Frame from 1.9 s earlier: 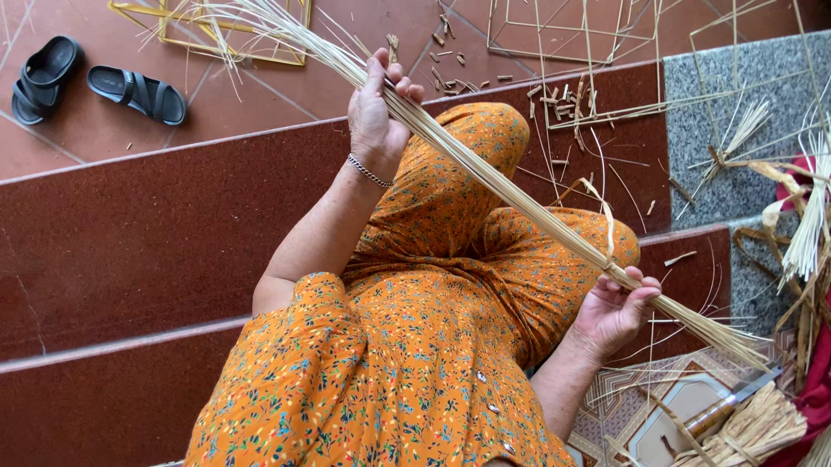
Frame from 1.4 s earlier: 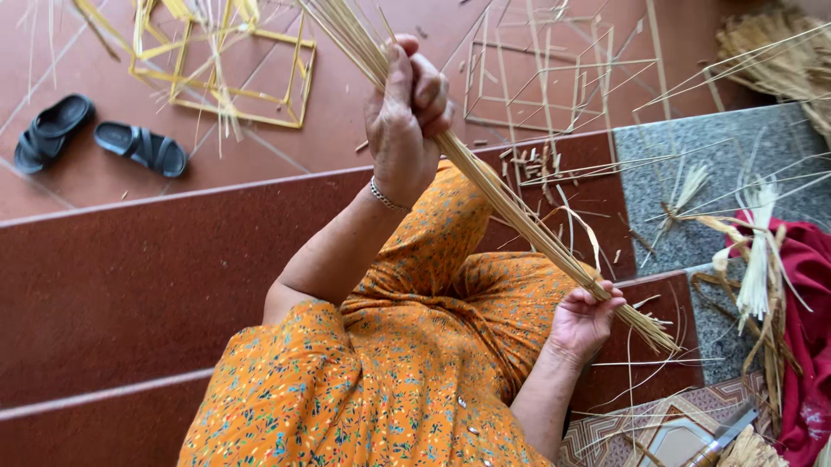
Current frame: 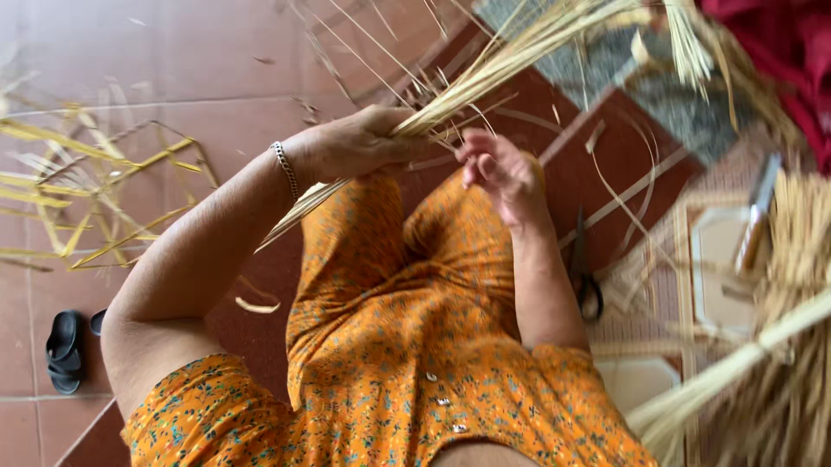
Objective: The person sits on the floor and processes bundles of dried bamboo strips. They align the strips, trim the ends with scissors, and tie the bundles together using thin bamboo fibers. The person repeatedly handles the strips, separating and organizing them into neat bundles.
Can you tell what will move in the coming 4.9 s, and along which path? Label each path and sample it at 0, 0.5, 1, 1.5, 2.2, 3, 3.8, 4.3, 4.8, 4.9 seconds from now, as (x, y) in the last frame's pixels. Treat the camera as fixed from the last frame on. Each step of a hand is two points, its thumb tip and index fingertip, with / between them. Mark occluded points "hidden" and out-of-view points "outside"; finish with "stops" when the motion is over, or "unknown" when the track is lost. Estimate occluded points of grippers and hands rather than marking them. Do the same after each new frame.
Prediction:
long bundle of pale bamboo strips: (448, 104) (497, 191) (484, 190) (479, 154) (526, 139) (532, 168) (547, 107) (538, 171) (530, 179) (527, 185)
black-handled scissors: (582, 270) (582, 270) (582, 270) (567, 284) (549, 289) (544, 234) (590, 152) (547, 224) stops
thin tan tying fiber: (260, 301) (260, 268) (261, 240) (296, 183) (340, 113) (355, 143) (357, 141) (358, 140) (358, 129) (356, 116)
left hand: (427, 148)/(419, 156) (471, 216)/(466, 212) (480, 198)/(473, 201) (476, 165)/(469, 172) (527, 143)/(509, 149) (540, 170)/(527, 181) (534, 111)/(527, 120) (538, 175)/(522, 183) (535, 180)/(518, 190) (534, 187)/(514, 195)
right hand: (487, 160)/(470, 134) (521, 184)/(512, 177) (520, 171)/(511, 170) (561, 287)/(573, 286) (536, 315)/(563, 303) (545, 251)/(537, 230) (543, 216)/(564, 163) (554, 238)/(534, 218) (549, 220)/(524, 217) (546, 221)/(520, 223)

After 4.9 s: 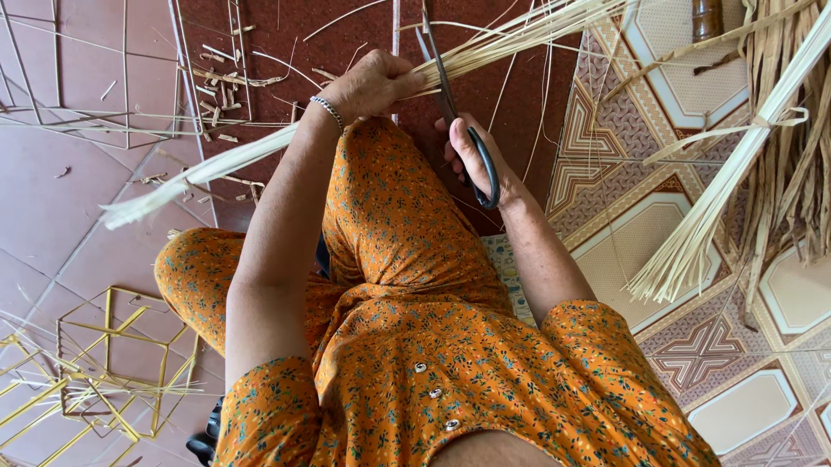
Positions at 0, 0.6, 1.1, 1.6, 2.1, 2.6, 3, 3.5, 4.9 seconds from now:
black-handled scissors: (457, 123) (461, 124) (459, 118) (458, 119) (454, 114) (457, 116) (454, 116) (460, 119) (494, 235)
thin tan tying fiber: (188, 180) (209, 176) (218, 182) (210, 177) (211, 179) (208, 168) (215, 176) (209, 156) hidden
left hand: (423, 78)/(412, 101) (436, 80)/(429, 97) (435, 75)/(431, 83) (439, 84)/(435, 98) (438, 69)/(438, 77) (444, 81)/(445, 87) (441, 75)/(440, 76) (444, 84)/(446, 85) unknown
right hand: (458, 121)/(439, 125) (443, 137)/(446, 142) (445, 138)/(447, 139) (445, 142)/(446, 140) (446, 138)/(445, 133) (451, 139)/(449, 133) (456, 141)/(449, 131) (448, 130)/(447, 127) (514, 167)/(526, 129)

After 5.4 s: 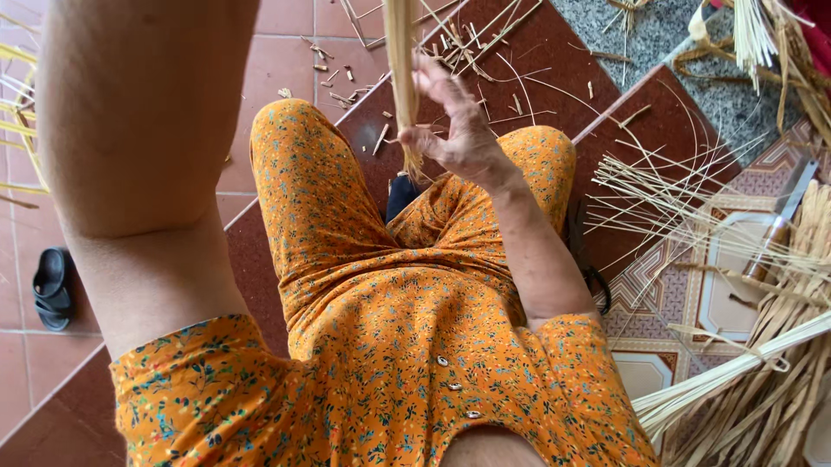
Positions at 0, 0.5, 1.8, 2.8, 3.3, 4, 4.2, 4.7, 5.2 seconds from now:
long bundle of pale bamboo strips: hidden (504, 68) (500, 93) (500, 83) (508, 79) (495, 76) (500, 77) (508, 76) (507, 80)
thin tan tying fiber: hidden (467, 128) (484, 110) (490, 100) (494, 91) (493, 92) stops
right hand: (405, 130)/(407, 86) (505, 62)/(482, 67) (510, 96)/(524, 93) (506, 95)/(509, 96) (515, 100)/(513, 100) (503, 92)/(507, 89) (504, 93)/(508, 93) (519, 99)/(516, 97) (514, 102)/(517, 104)

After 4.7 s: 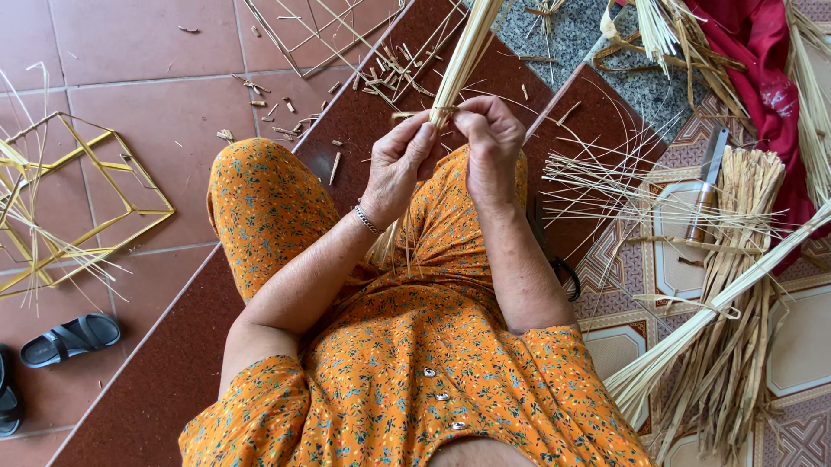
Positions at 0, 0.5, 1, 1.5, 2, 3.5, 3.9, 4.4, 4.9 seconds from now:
long bundle of pale bamboo strips: (448, 93) (449, 97) (448, 97) (445, 98) (447, 104) (460, 88) (501, 88) (396, 85) (468, 133)
thin tan tying fiber: (441, 112) (441, 115) (458, 112) (445, 155) (450, 139) (454, 178) (464, 187) (456, 225) (422, 206)
left hand: (429, 130)/(440, 112) (432, 133)/(437, 111) (428, 127)/(439, 103) (427, 125)/(439, 105) (427, 127)/(441, 103) (455, 100)/(460, 81) (460, 120)/(480, 76) (377, 99)/(381, 81) (376, 166)/(392, 144)
right hand: (463, 114)/(460, 112) (459, 118)/(462, 120) (474, 119)/(477, 121) (461, 122)/(461, 113) (484, 108)/(473, 114) (480, 189)/(476, 162) (482, 135)/(473, 140) (454, 170)/(447, 135) (478, 130)/(458, 114)

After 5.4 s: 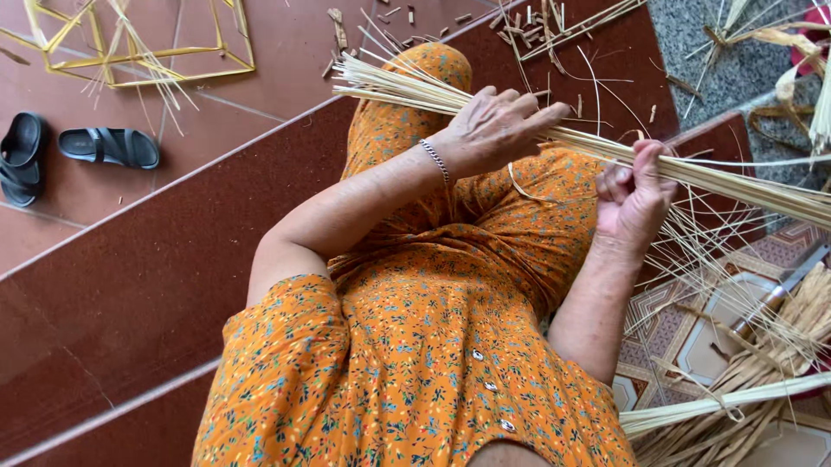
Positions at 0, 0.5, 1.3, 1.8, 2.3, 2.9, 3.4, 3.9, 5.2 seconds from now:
long bundle of pale bamboo strips: (591, 145) (601, 147) (523, 49) (547, 100) (546, 97) (527, 103) (520, 95) (520, 83) (536, 114)
thin tan tying fiber: (522, 185) (519, 179) (542, 110) (524, 114) (495, 170) (499, 149) (506, 143) (494, 161) (495, 156)
left hand: (541, 153)/(567, 103) (536, 142)/(566, 103) (500, 54)/(502, 65) (526, 102)/(547, 78) (513, 113)/(538, 78) (509, 107)/(496, 102) (512, 107)/(504, 103) (515, 99)/(508, 97) (506, 129)/(516, 117)
right hand: (654, 147)/(636, 149) (570, 125)/(553, 128) (557, 115)/(551, 111) (545, 118)/(541, 112) (526, 121)/(525, 123) (531, 133)/(530, 133) (521, 125)/(529, 123) (522, 123)/(512, 115) (519, 136)/(529, 110)

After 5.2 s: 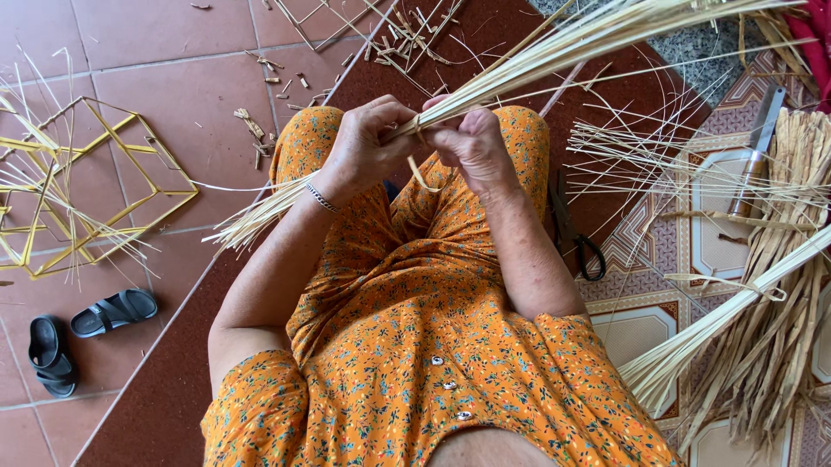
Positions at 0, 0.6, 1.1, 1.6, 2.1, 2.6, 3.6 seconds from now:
long bundle of pale bamboo strips: (435, 114) (428, 113) (446, 115) (444, 121) (424, 134) (385, 105) (398, 96)
thin tan tying fiber: (421, 166) (434, 170) (435, 152) (430, 188) (417, 198) (397, 196) (537, 194)
left hand: (416, 140)/(418, 125) (406, 130)/(405, 127) (413, 133)/(402, 125) (409, 161)/(413, 126) (388, 167)/(381, 158) (353, 143)/(355, 144) (394, 113)/(388, 120)
right hand: (432, 139)/(428, 113) (440, 142)/(435, 144) (452, 149)/(446, 153) (444, 146)/(438, 152) (407, 174)/(407, 178) (385, 171)/(382, 172) (607, 185)/(609, 194)

